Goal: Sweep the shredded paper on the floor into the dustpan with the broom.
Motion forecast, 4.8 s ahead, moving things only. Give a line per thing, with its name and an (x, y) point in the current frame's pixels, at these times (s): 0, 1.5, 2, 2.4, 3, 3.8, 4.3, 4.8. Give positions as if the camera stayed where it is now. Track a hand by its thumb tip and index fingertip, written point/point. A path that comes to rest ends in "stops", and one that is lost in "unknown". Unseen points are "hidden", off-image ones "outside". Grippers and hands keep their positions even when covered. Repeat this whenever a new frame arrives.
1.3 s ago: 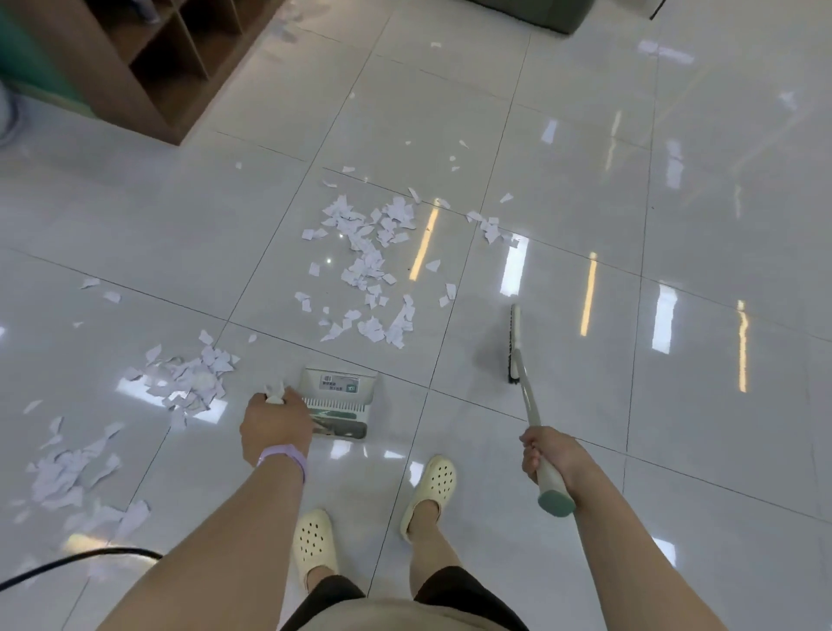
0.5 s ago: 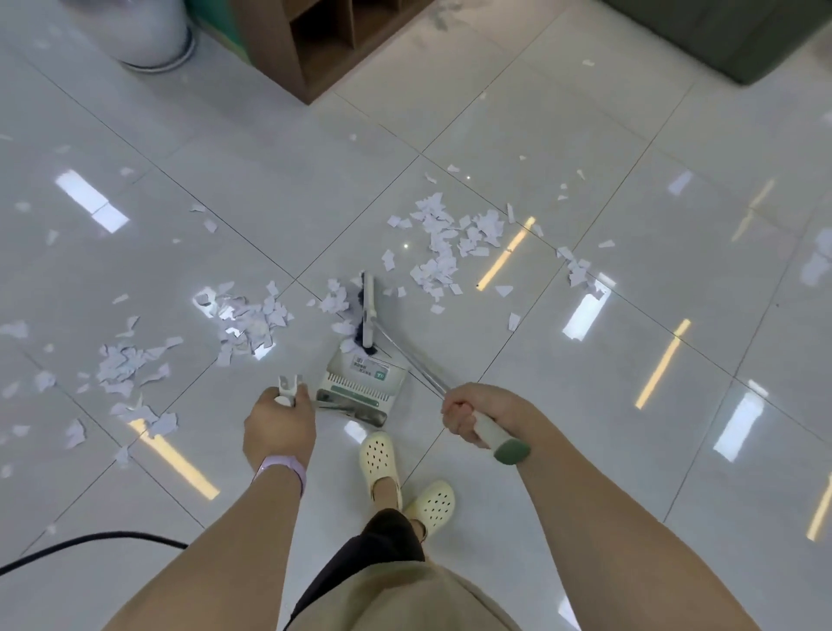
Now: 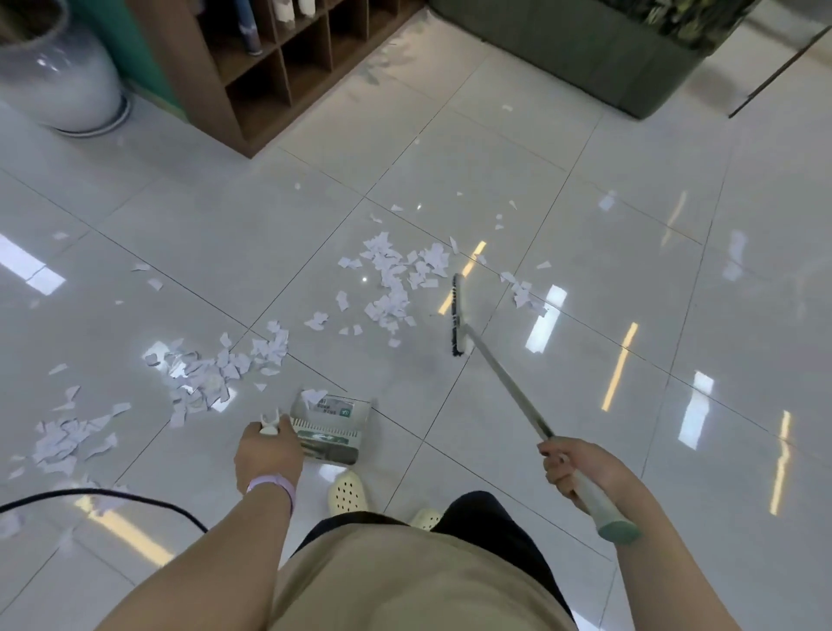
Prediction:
broom with green-tipped handle: (501, 375) (507, 318) (600, 257) (666, 267) (620, 247) (602, 181) (699, 177) (603, 181)
long-handled dustpan: (329, 427) (461, 366) (459, 320) (496, 286) (536, 268) (539, 241) (583, 213) (545, 197)
shredded white paper: (394, 280) (493, 245) (408, 265) (408, 265) (408, 265) (546, 159) (415, 234) (415, 234)
left hand: (281, 414)/(279, 433) (417, 393)/(422, 412) (423, 328)/(420, 343) (453, 281)/(452, 296) (505, 275)/(498, 288) (523, 250)/(505, 265) (555, 216)/(541, 228) (509, 210)/(513, 219)
right hand: (537, 451)/(551, 451) (538, 346)/(549, 339) (619, 281)/(624, 293) (678, 285)/(679, 293) (624, 294)/(621, 287) (631, 220)/(641, 205) (701, 204)/(707, 198) (593, 217)/(591, 211)

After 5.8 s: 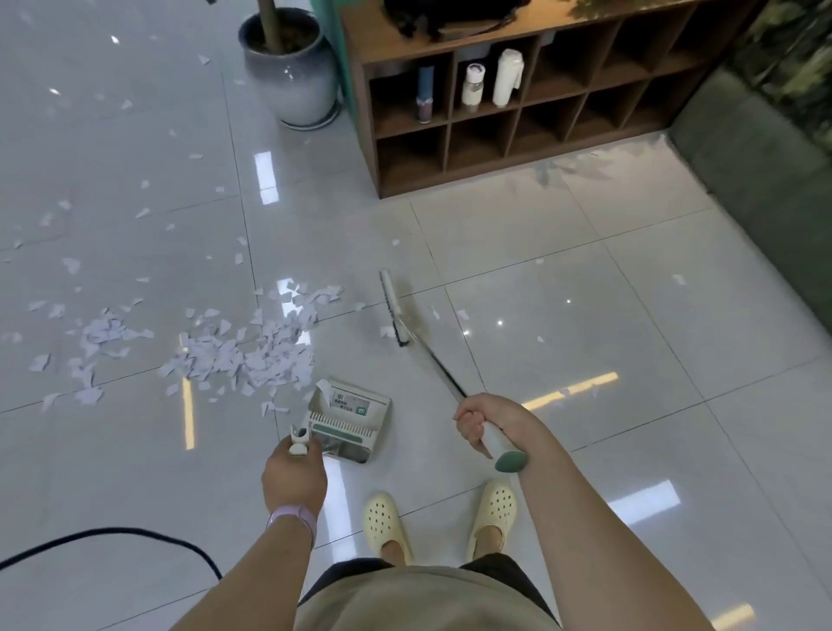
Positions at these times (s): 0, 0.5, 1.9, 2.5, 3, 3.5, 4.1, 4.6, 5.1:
broom with green-tipped handle: (435, 362) (702, 417) (655, 304) outside outside outside (790, 182) (758, 150) (759, 167)
long-handled dustpan: (346, 419) (536, 403) (542, 345) (719, 252) (756, 241) (755, 204) (726, 196) (701, 199) (650, 209)
left hand: (313, 437)/(315, 446) (491, 409)/(488, 419) (514, 356)/(518, 364) (673, 252)/(661, 255) (721, 218)/(709, 231) (730, 195)/(723, 200) (711, 204)/(704, 215) (684, 204)/(681, 218) (634, 218)/(632, 233)
right hand: (457, 421)/(474, 410) (684, 476)/(687, 469) (684, 356)/(707, 354) outside outside outside (809, 218)/(791, 226) (784, 182)/(796, 173) (757, 207)/(768, 198)

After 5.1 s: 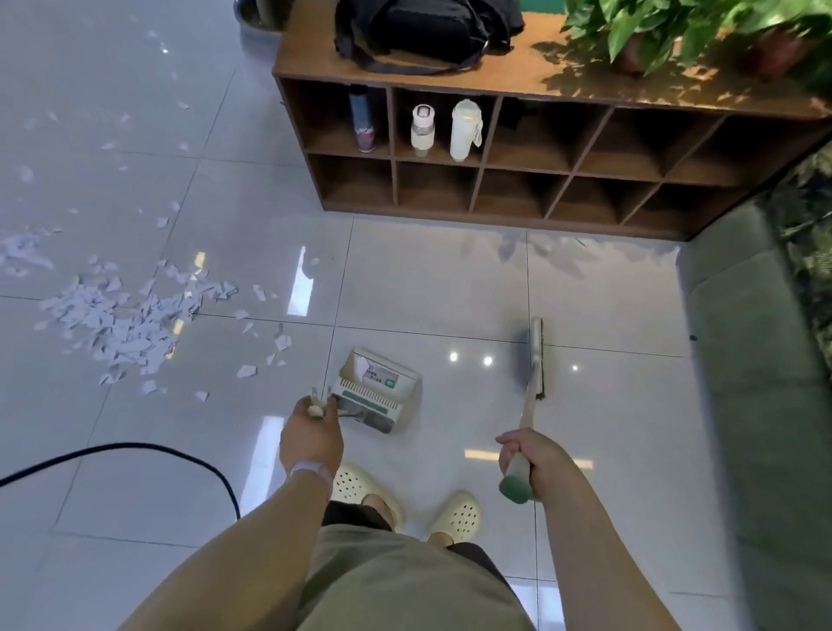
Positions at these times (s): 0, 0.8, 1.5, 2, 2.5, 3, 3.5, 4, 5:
broom with green-tipped handle: (530, 397) (174, 358) (169, 237) (271, 183) (70, 233) outside outside outside outside
long-handled dustpan: (373, 389) (117, 447) (118, 351) (156, 267) (42, 326) outside outside outside outside
shredded white paper: (123, 319) (63, 325) (62, 275) (62, 275) (2, 283) (96, 317) (96, 317) (52, 304) (110, 271)
left hand: (328, 396)/(327, 411) (72, 481)/(90, 507) (87, 380)/(114, 389) (77, 334)/(97, 358) outside outside outside outside outside
right hand: (497, 449)/(510, 445) (188, 393)/(222, 371) (157, 223)/(158, 208) (252, 218)/(250, 203) (99, 256)/(100, 244) outside outside outside outside

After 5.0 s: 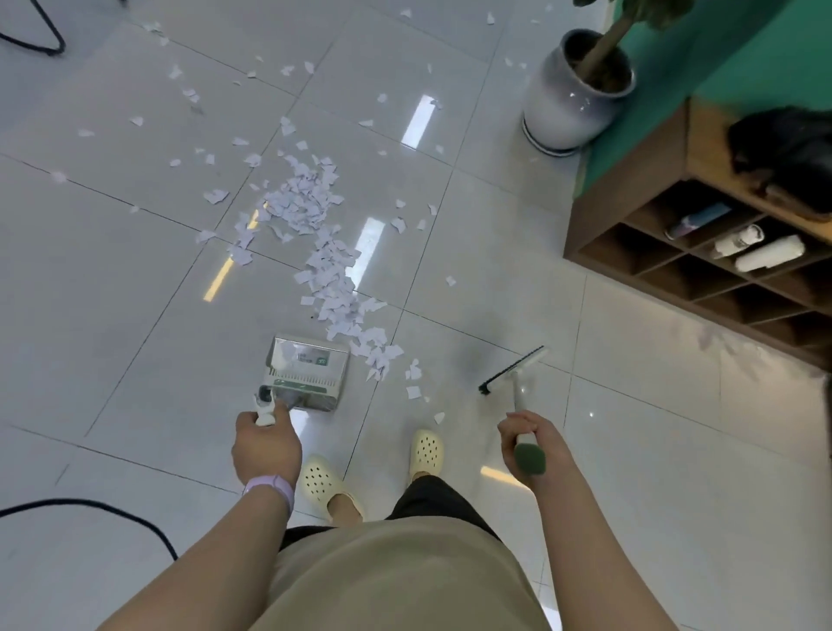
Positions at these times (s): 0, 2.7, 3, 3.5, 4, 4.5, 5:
broom with green-tipped handle: (517, 397) (228, 272) (166, 215) (232, 105) (355, 65) (472, 152) (469, 185)
long-handled dustpan: (306, 373) (125, 208) (90, 197) (113, 153) (221, 110) (336, 124) (359, 133)
shredded white paper: (321, 254) (321, 254) (154, 89) (212, 56) (301, 128) stops
left hand: (274, 400)/(265, 418) (60, 208)/(58, 233) (26, 196)/(26, 222) (10, 159)/(7, 187) (147, 110)/(146, 134) (270, 98)/(259, 120) (288, 97)/(277, 117)
right hand: (512, 415)/(522, 418) (224, 268)/(226, 251) (112, 206)/(119, 205) (202, 122)/(233, 142) (352, 87)/(370, 101) (447, 166)/(458, 171) (438, 205)/(443, 200)

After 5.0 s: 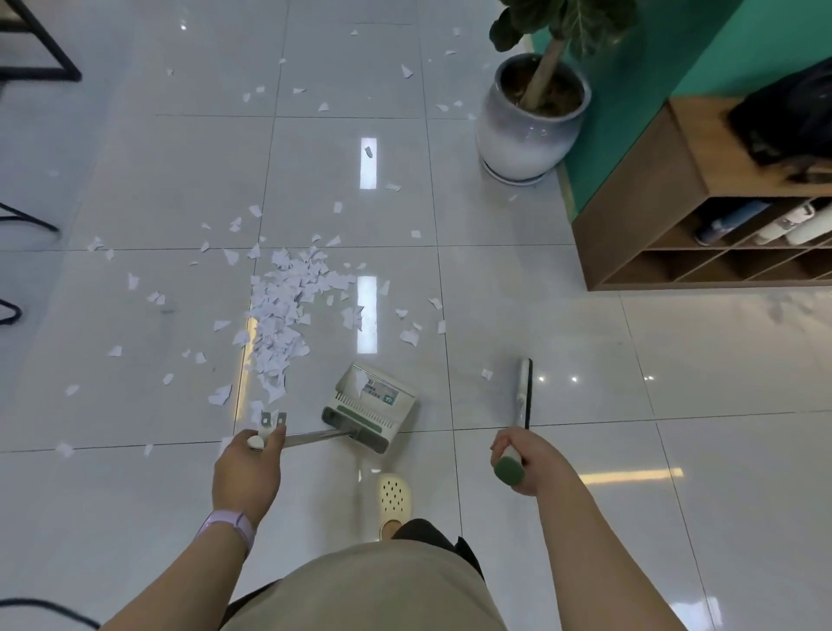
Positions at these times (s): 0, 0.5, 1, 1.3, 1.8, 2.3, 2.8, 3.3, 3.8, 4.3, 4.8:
broom with green-tipped handle: (520, 414) (402, 320) (421, 339) (389, 385) (199, 553) outside (240, 379) (230, 282) (87, 426) outside outside
long-handled dustpan: (369, 407) (286, 407) (274, 416) (261, 445) outside outside (141, 597) (146, 443) (78, 550) outside outside
shredded white paper: (286, 306) (269, 293) (289, 304) (289, 304) (289, 304) (289, 304) (204, 324) (217, 237) (293, 248) stops
left hand: (277, 422)/(274, 452) (213, 450)/(214, 482) (200, 471)/(206, 501) (176, 523)/(186, 553) outside outside outside (103, 572)/(144, 583) outside outside outside
right hand: (495, 457)/(499, 448) (423, 352)/(442, 349) (431, 369)/(445, 364) (405, 430)/(423, 420) (248, 565)/(267, 567) outside (275, 361)/(276, 359) (252, 325)/(253, 317) (141, 435)/(145, 427) outside outside

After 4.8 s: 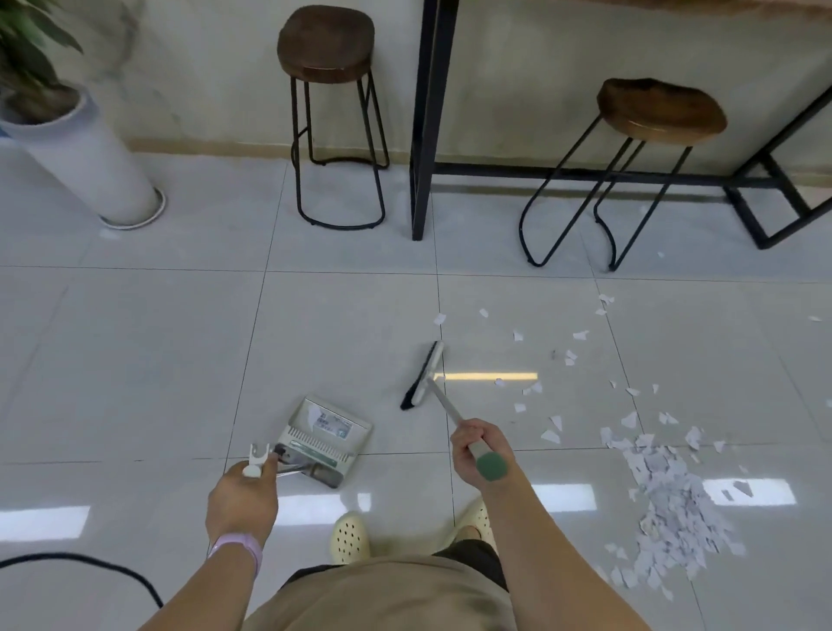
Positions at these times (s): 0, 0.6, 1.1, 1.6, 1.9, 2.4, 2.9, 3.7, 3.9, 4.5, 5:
broom with green-tipped handle: (446, 403) (729, 457) (652, 341) (468, 231) (443, 235) (585, 272) (744, 322) (697, 183) (681, 174) (809, 260) outside
long-handled dustpan: (322, 441) (519, 381) (569, 336) (436, 279) (398, 273) (475, 261) (626, 267) (643, 212) (629, 200) (686, 201) (783, 224)
shredded white paper: (672, 510) (696, 504) (681, 503) (681, 503) (681, 503) (681, 503) (681, 503) (681, 503) (681, 503) outside outside
left hand: (269, 454)/(270, 483) (471, 379)/(465, 408) (495, 341)/(488, 365) (404, 279)/(399, 298) (367, 280)/(363, 298) (450, 263)/(445, 279) (583, 247)/(572, 264) (615, 190)/(605, 201) (601, 174)/(591, 185) (669, 176)/(656, 187) (755, 193)/(738, 206)
right hand: (462, 426)/(469, 425) (687, 476)/(693, 474) (630, 382)/(648, 383) (468, 257)/(483, 253) (447, 251)/(454, 252) (623, 288)/(618, 303) (761, 343)/(762, 351) (703, 201)/(706, 209) (687, 184)/(690, 195) (762, 263)/(764, 260) outside

